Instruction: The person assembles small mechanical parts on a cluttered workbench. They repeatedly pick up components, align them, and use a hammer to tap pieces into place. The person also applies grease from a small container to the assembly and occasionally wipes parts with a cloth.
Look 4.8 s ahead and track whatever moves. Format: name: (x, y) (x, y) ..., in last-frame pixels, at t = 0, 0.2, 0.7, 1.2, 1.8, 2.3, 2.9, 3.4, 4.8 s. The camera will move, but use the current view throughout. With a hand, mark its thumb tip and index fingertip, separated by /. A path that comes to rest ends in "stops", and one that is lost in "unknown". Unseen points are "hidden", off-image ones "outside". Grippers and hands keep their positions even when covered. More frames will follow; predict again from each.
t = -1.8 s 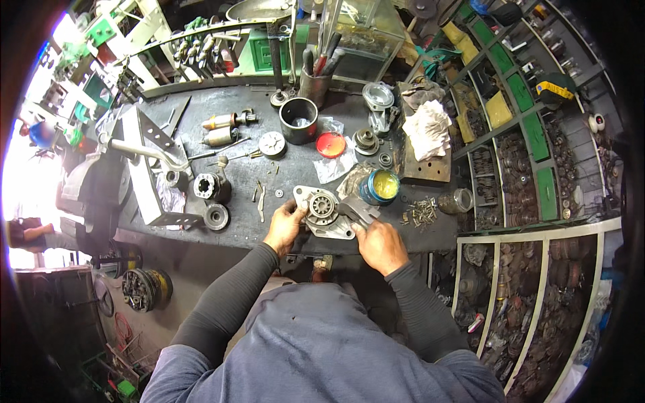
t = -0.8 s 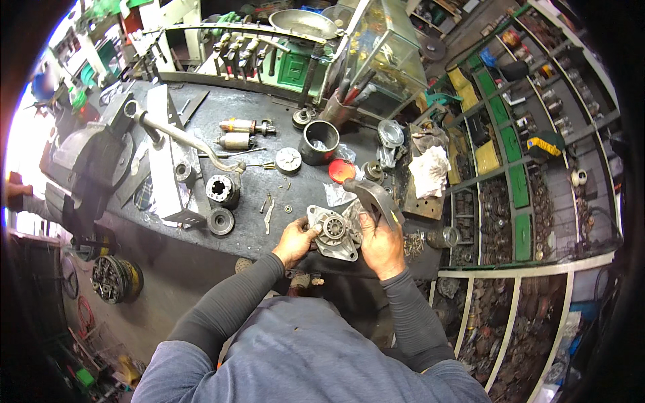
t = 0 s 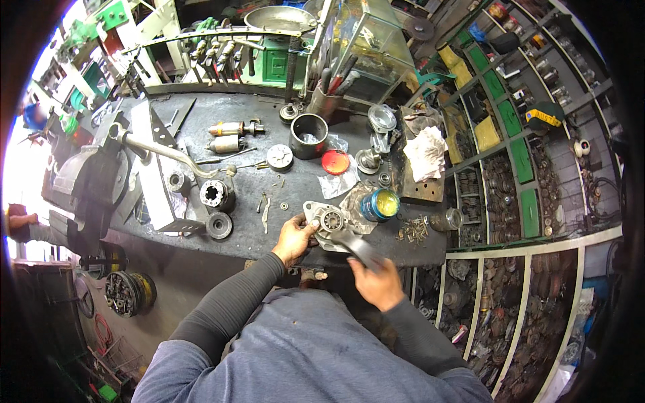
silver starter motor housing with gear: (330, 224) (330, 220) (330, 225) (331, 226) (331, 227) (331, 224) (330, 227) (336, 228) (315, 237)
claw hammer with teal handle: (358, 248) (356, 243) (365, 223) (343, 202) (353, 253) (393, 217) (342, 203) (361, 192) (339, 257)
left hand: (317, 221)/(316, 214) (317, 218)/(316, 212) (317, 222)/(316, 216) (317, 224)/(315, 217) (316, 226)/(313, 220) (314, 222)/(314, 215) (318, 225)/(315, 218) (321, 224)/(319, 218) (303, 223)/(297, 223)
right hand: (350, 261)/(354, 254) (349, 256)/(355, 251) (360, 237)/(366, 242) (339, 218)/(354, 225) (349, 266)/(355, 264) (381, 233)/(385, 220) (340, 219)/(355, 227) (346, 208)/(353, 213) (340, 268)/(347, 263)

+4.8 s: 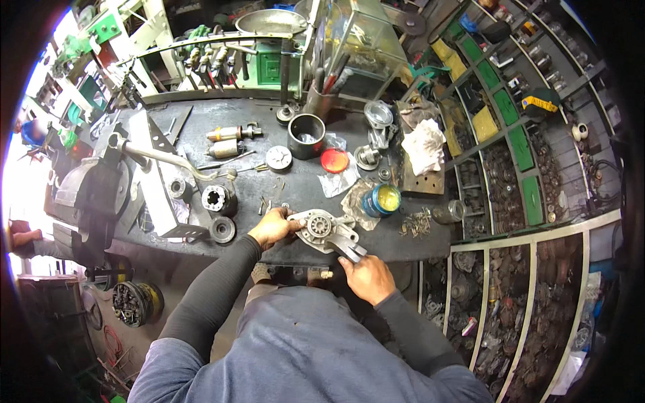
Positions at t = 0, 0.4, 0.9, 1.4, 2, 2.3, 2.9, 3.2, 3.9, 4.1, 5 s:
silver starter motor housing with gear: (321, 229) (327, 220) (330, 219) (326, 221) (325, 222) (327, 221) (333, 216) stops
claw hammer with teal handle: (346, 247) (331, 247) (324, 234) (364, 204) (341, 193) (341, 190) (339, 240) (330, 241) (362, 241) (362, 241) (380, 201)
left hand: (308, 215)/(302, 216) (308, 215)/(302, 212) (312, 215)/(306, 212) (308, 217)/(302, 213) (316, 225)/(301, 212) (319, 225)/(305, 216) (316, 209)/(309, 216) (319, 207)/(311, 215) (315, 216)/(312, 211) stops
right hand: (346, 258)/(353, 252) (323, 260)/(328, 250) (325, 249)/(342, 256) (350, 220)/(361, 227) (328, 210)/(337, 206) (327, 211)/(337, 210) (327, 252)/(332, 245) (324, 253)/(331, 243) (356, 251)/(364, 256) (355, 249)/(361, 242) (364, 212)/(371, 219)

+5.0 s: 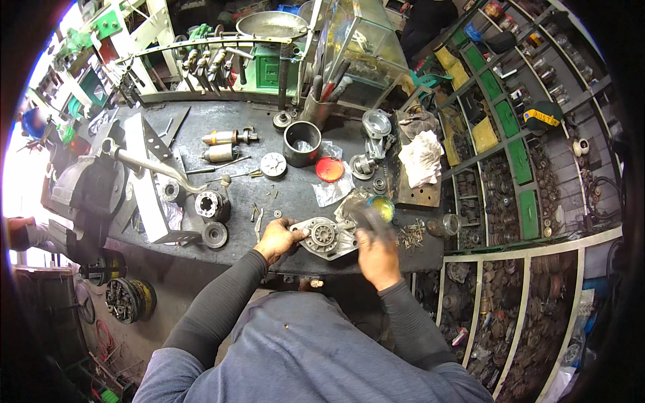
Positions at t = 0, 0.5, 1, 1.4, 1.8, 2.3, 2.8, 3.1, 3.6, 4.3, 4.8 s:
silver starter motor housing with gear: (324, 237) (322, 236) (324, 239) (330, 235) (335, 236) (332, 237) (329, 235) (327, 238) (332, 237) (311, 256) (307, 259)
claw hammer with teal handle: (372, 221) (339, 212) (333, 216) (343, 258) (334, 259) (362, 259) (380, 234) (358, 228) (372, 242) (378, 272) (379, 270)
left hand: (308, 230)/(302, 224) (313, 241)/(301, 223) (317, 243)/(305, 230) (317, 228)/(301, 235) (320, 227)/(307, 232) (315, 223)/(303, 232) (314, 223)/(303, 229) (314, 224)/(301, 229) (321, 243)/(302, 215) (295, 274)/(294, 227) (292, 276)/(286, 236)
right hand: (355, 231)/(362, 238) (329, 228)/(336, 221) (328, 233)/(340, 233) (332, 270)/(336, 266) (325, 274)/(334, 266) (354, 265)/(359, 259) (368, 245)/(372, 244) (354, 241)/(362, 249) (363, 253)/(367, 248) (371, 280)/(371, 267) (373, 277)/(373, 265)

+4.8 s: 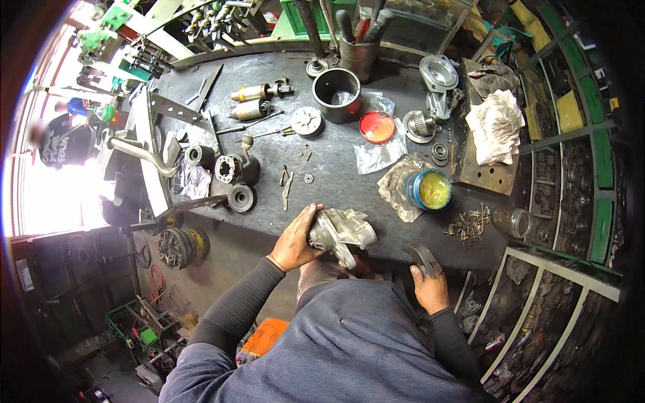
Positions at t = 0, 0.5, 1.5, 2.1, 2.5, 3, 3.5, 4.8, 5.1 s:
silver starter motor housing with gear: (340, 233) (346, 235) (350, 204) (342, 208) (340, 207) (337, 209) (335, 205) (336, 210) (335, 211)
claw hammer with teal handle: (422, 259) (421, 253) (422, 236) (392, 212) (387, 207) (400, 209) (374, 218) (378, 219) (364, 231)
left hand: (321, 248)/(316, 205) (320, 221)/(348, 197) (359, 230)/(336, 182) (345, 230)/(325, 183) (347, 228)/(326, 180) (331, 233)/(328, 181) (324, 224)/(331, 169) (326, 226)/(338, 173) (326, 226)/(338, 174)
right hand: (413, 266)/(417, 251) (409, 261)/(414, 249) (416, 249)/(418, 246) (385, 236)/(393, 232) (380, 228)/(394, 232) (389, 223)/(391, 224) (364, 227)/(357, 225) (367, 230)/(353, 235) (357, 245)/(346, 252)

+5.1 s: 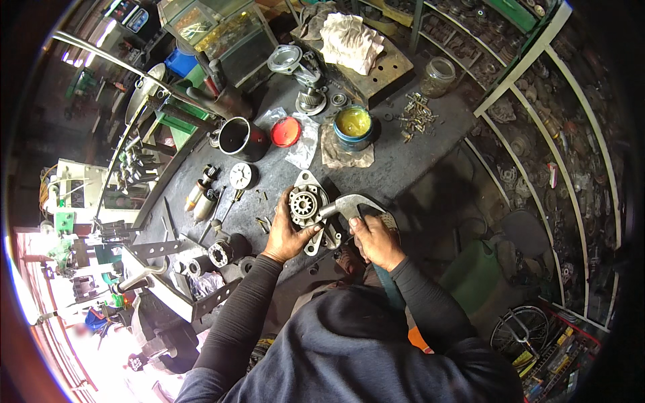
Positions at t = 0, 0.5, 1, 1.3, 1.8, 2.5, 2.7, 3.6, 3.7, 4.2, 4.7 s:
claw hammer with teal handle: (352, 205) (359, 180) (360, 178) (361, 177) (363, 174) (358, 177) (358, 177) (358, 177) (358, 177) hidden hidden
small metal screw: (258, 221) (258, 221) (258, 221) (258, 221) (258, 221) hidden hidden (319, 185) (316, 183) hidden hidden
left hand: (320, 228)/(292, 187) (321, 228)/(285, 191) (320, 227)/(276, 201) (306, 299)/(283, 297) (354, 333)/(344, 338) (309, 332)/(303, 333) (330, 343)/(326, 347) (310, 318)/(301, 317) (314, 318)/(304, 318) (346, 323)/(340, 327) (340, 309)/(339, 316)
right hand: (351, 217)/(354, 232) (356, 196)/(356, 210) (388, 168)/(383, 156) (387, 172)/(378, 159) (369, 180)/(355, 163) (269, 221)/(261, 211) (270, 208)/(272, 204) (322, 181)/(317, 171) (321, 183)/(316, 173) (331, 179)/(325, 174) (324, 172)/(327, 161)

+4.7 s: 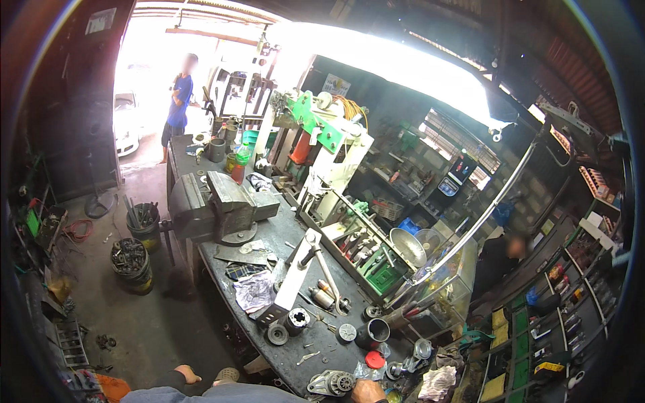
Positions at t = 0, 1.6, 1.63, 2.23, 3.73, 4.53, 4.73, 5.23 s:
silver starter motor housing with gear: (332, 384) (332, 384) (332, 384) (332, 384) (345, 385) (337, 384) stops
left hand: (202, 379)/(190, 373) (191, 380)/(178, 376) (191, 382)/(178, 377) (195, 373)/(184, 368) (333, 396)/(357, 368) (321, 397)/(337, 366) (267, 376)/(277, 353) (189, 361)/(174, 354)
right hand: (352, 387)/(357, 387) (356, 387)/(360, 394) (356, 388)/(361, 395) (355, 385)/(360, 391) (353, 390)/(360, 391) (340, 399)/outside outside (360, 375)/(364, 377)

